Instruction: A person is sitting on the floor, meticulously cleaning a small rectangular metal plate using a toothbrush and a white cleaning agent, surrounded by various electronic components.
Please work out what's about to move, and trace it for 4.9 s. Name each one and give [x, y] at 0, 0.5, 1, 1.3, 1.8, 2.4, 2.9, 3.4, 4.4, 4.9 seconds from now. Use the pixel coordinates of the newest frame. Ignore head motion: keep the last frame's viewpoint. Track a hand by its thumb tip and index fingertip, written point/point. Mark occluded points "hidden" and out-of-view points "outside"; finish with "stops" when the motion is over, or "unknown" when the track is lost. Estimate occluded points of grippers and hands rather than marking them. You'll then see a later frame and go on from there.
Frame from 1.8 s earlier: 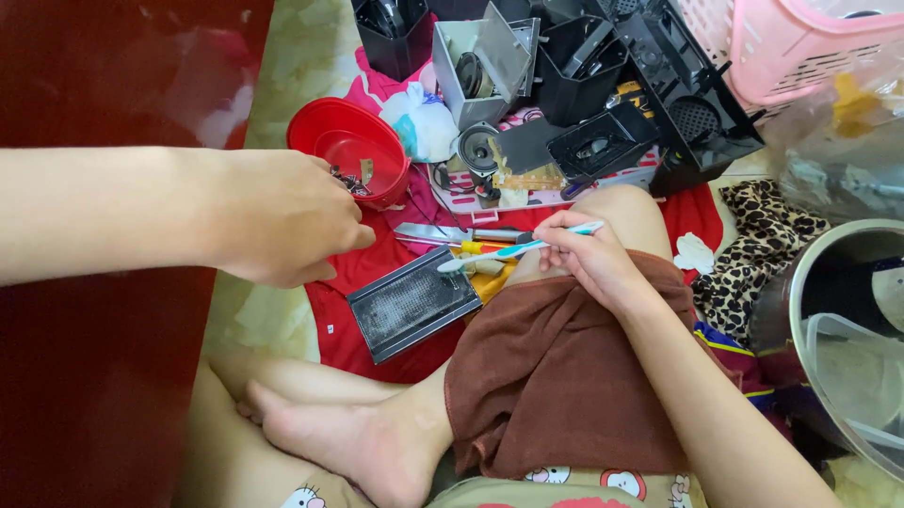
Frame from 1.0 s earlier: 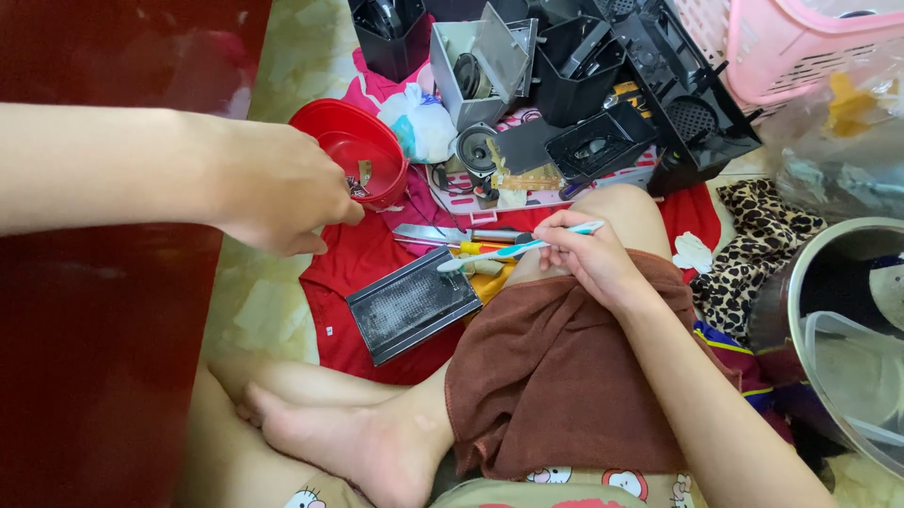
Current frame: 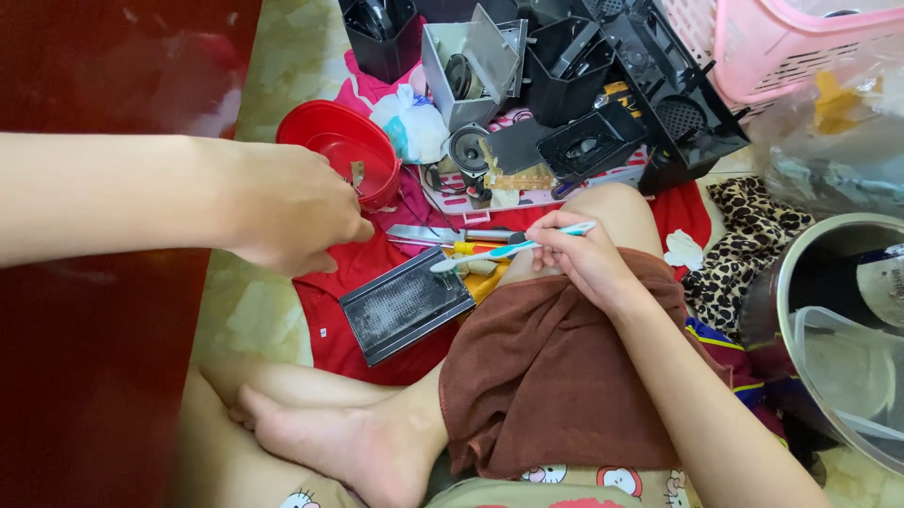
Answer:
white and teal toothbrush: [513, 248] [514, 247] [512, 249] [511, 250] [514, 243] [479, 268] [428, 285] [465, 232] [380, 256] [436, 223]
left hand: [323, 263]/[314, 240] [307, 246]/[311, 231] [320, 243]/[334, 215] [328, 260]/[341, 232] [370, 243]/[369, 232] [372, 252]/[376, 256] [369, 338]/[329, 316] [362, 367]/[348, 364] [344, 359]/[349, 363] [335, 360]/[336, 361]
right hand: [531, 232]/[527, 232] [530, 232]/[529, 232] [536, 233]/[528, 235] [535, 234]/[529, 235] [533, 232]/[531, 229] [504, 276]/[501, 255] [426, 289]/[447, 276] [463, 236]/[488, 232] [377, 265]/[404, 248] [433, 227]/[477, 227]

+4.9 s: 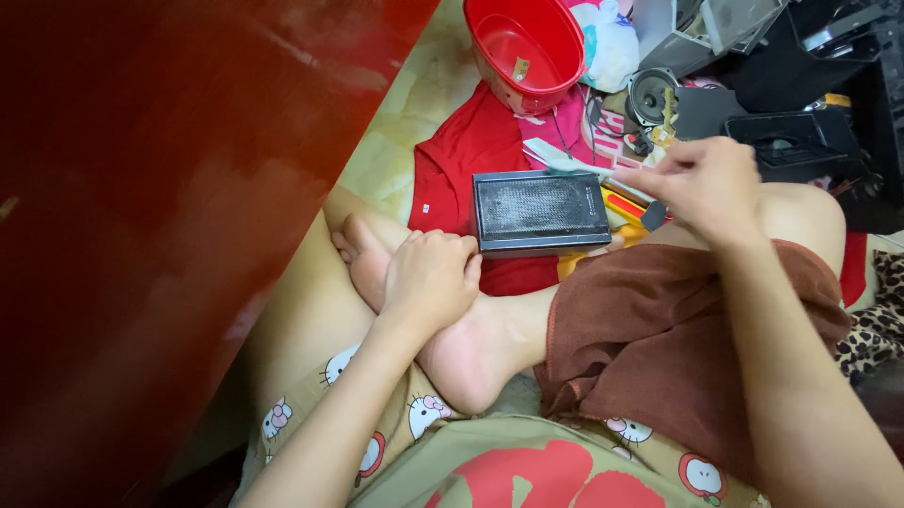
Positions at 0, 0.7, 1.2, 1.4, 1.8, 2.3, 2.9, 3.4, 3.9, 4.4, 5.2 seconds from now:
white and teal toothbrush: [624, 174] [651, 184] [580, 216] [579, 226] [583, 209] [639, 188] [611, 202] [586, 227] [584, 224] [594, 218] [600, 217]
left hand: [474, 257]/[468, 260] [469, 260]/[458, 266] [590, 325]/[553, 290] [606, 322]/[578, 271] [605, 287]/[600, 283] [600, 268]/[593, 280] [587, 285]/[572, 273] [600, 302]/[620, 286] [596, 297]/[622, 285] [549, 248]/[550, 218] [495, 270]/[458, 172]
right hand: [621, 175]/[666, 197] [657, 184]/[690, 201] [580, 222]/[604, 217] [575, 229]/[605, 224] [590, 209]/[609, 207] [599, 240]/[658, 187] [602, 265]/[621, 195] [595, 229]/[615, 227] [591, 226]/[614, 229] [603, 222]/[623, 225] [608, 219]/[629, 224]

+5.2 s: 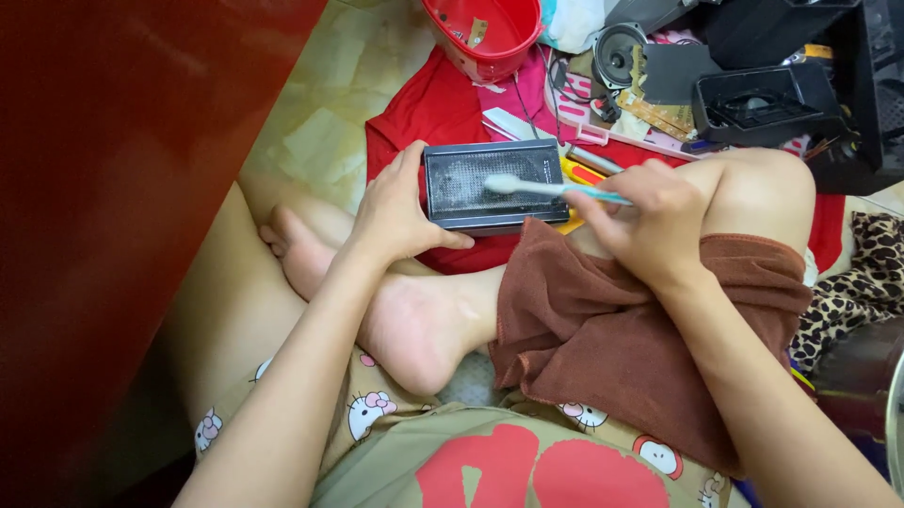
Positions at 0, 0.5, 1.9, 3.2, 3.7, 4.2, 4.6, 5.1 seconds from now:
white and teal toothbrush: [568, 190] [581, 176] [575, 189] [558, 206] [548, 211] [546, 217] [556, 201] [546, 213]
left hand: [464, 250]/[423, 149] [467, 248]/[426, 149] [467, 250]/[427, 150] [444, 263]/[424, 161] stops
right hand: [576, 193]/[598, 197] [592, 179]/[617, 185] [584, 189]/[611, 194] [562, 201]/[591, 204] [552, 207]/[580, 207] [548, 214]/[574, 210] [561, 205]/[590, 200] [550, 210]/[577, 207]

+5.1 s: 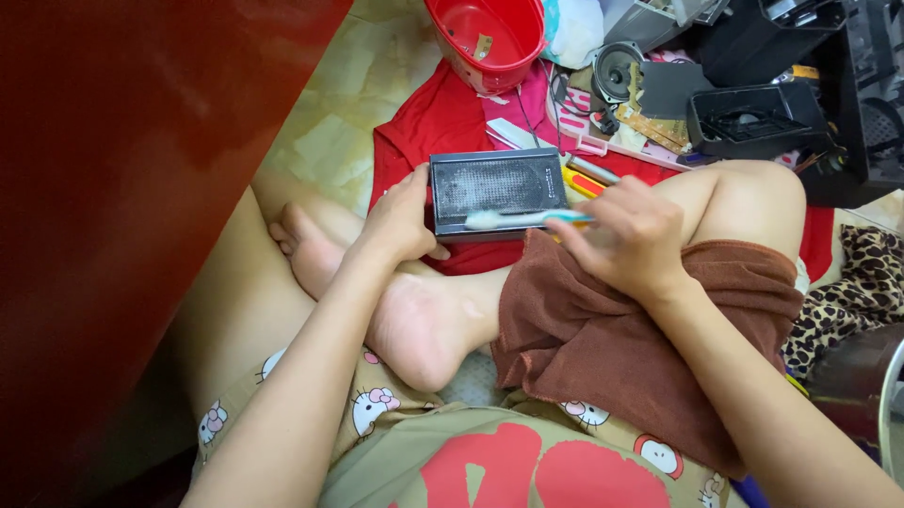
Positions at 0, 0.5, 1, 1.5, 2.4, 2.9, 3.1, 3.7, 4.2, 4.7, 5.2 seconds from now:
white and teal toothbrush: [548, 217] [546, 220] [542, 223] [550, 225] [559, 216] [545, 220] [533, 217] [554, 216] [559, 220] [510, 178] [547, 211]
left hand: [442, 268]/[424, 170] [443, 268]/[425, 171] [443, 268]/[425, 172] [443, 268]/[425, 172] [442, 265]/[424, 172] [447, 268]/[426, 168] [447, 267]/[429, 170] [453, 270]/[432, 167] [443, 270]/[425, 169] [386, 225]/[370, 210] [380, 227]/[366, 213]
right hand: [552, 215]/[579, 213] [549, 220]/[573, 218] [544, 223]/[568, 219] [550, 223]/[580, 217] [564, 214]/[588, 216] [548, 217]/[574, 211] [534, 216]/[561, 208] [562, 213]/[586, 207] [567, 217]/[589, 218] [513, 178]/[542, 179] [553, 212]/[579, 205]

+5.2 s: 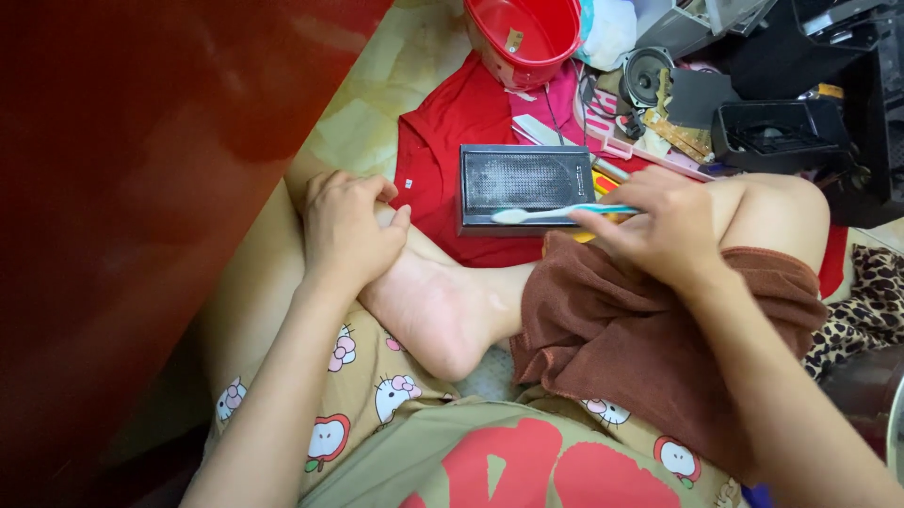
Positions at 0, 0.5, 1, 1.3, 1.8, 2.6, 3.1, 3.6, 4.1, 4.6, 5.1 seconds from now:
white and teal toothbrush: [573, 212] [632, 208] [639, 199] [642, 198] [643, 197] [600, 198] [603, 196] [527, 167] [525, 131] [562, 135] [654, 157]
right hand: [581, 213]/[606, 208] [634, 213]/[637, 198] [631, 208]/[649, 196] [640, 191]/[659, 190] [641, 188]/[663, 190] [582, 187]/[623, 191] [581, 188]/[624, 189] [489, 166]/[544, 165] [494, 120]/[547, 134] [538, 119]/[581, 135] [650, 137]/[679, 168]

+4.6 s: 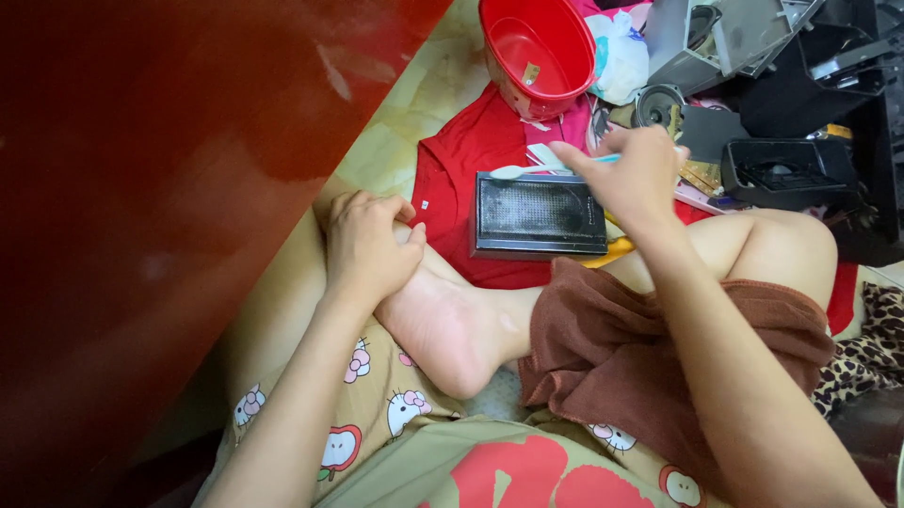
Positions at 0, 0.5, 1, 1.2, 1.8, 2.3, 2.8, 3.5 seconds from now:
white and teal toothbrush: [576, 165] [665, 189] [661, 224] [660, 224] [572, 217] [578, 217] [539, 205] [529, 155]
right hand: [553, 150]/[594, 166] [662, 170]/[690, 200] [654, 214]/[679, 234] [653, 213]/[678, 230] [555, 207]/[590, 205] [561, 202]/[598, 213] [516, 194]/[556, 201] [506, 148]/[555, 156]

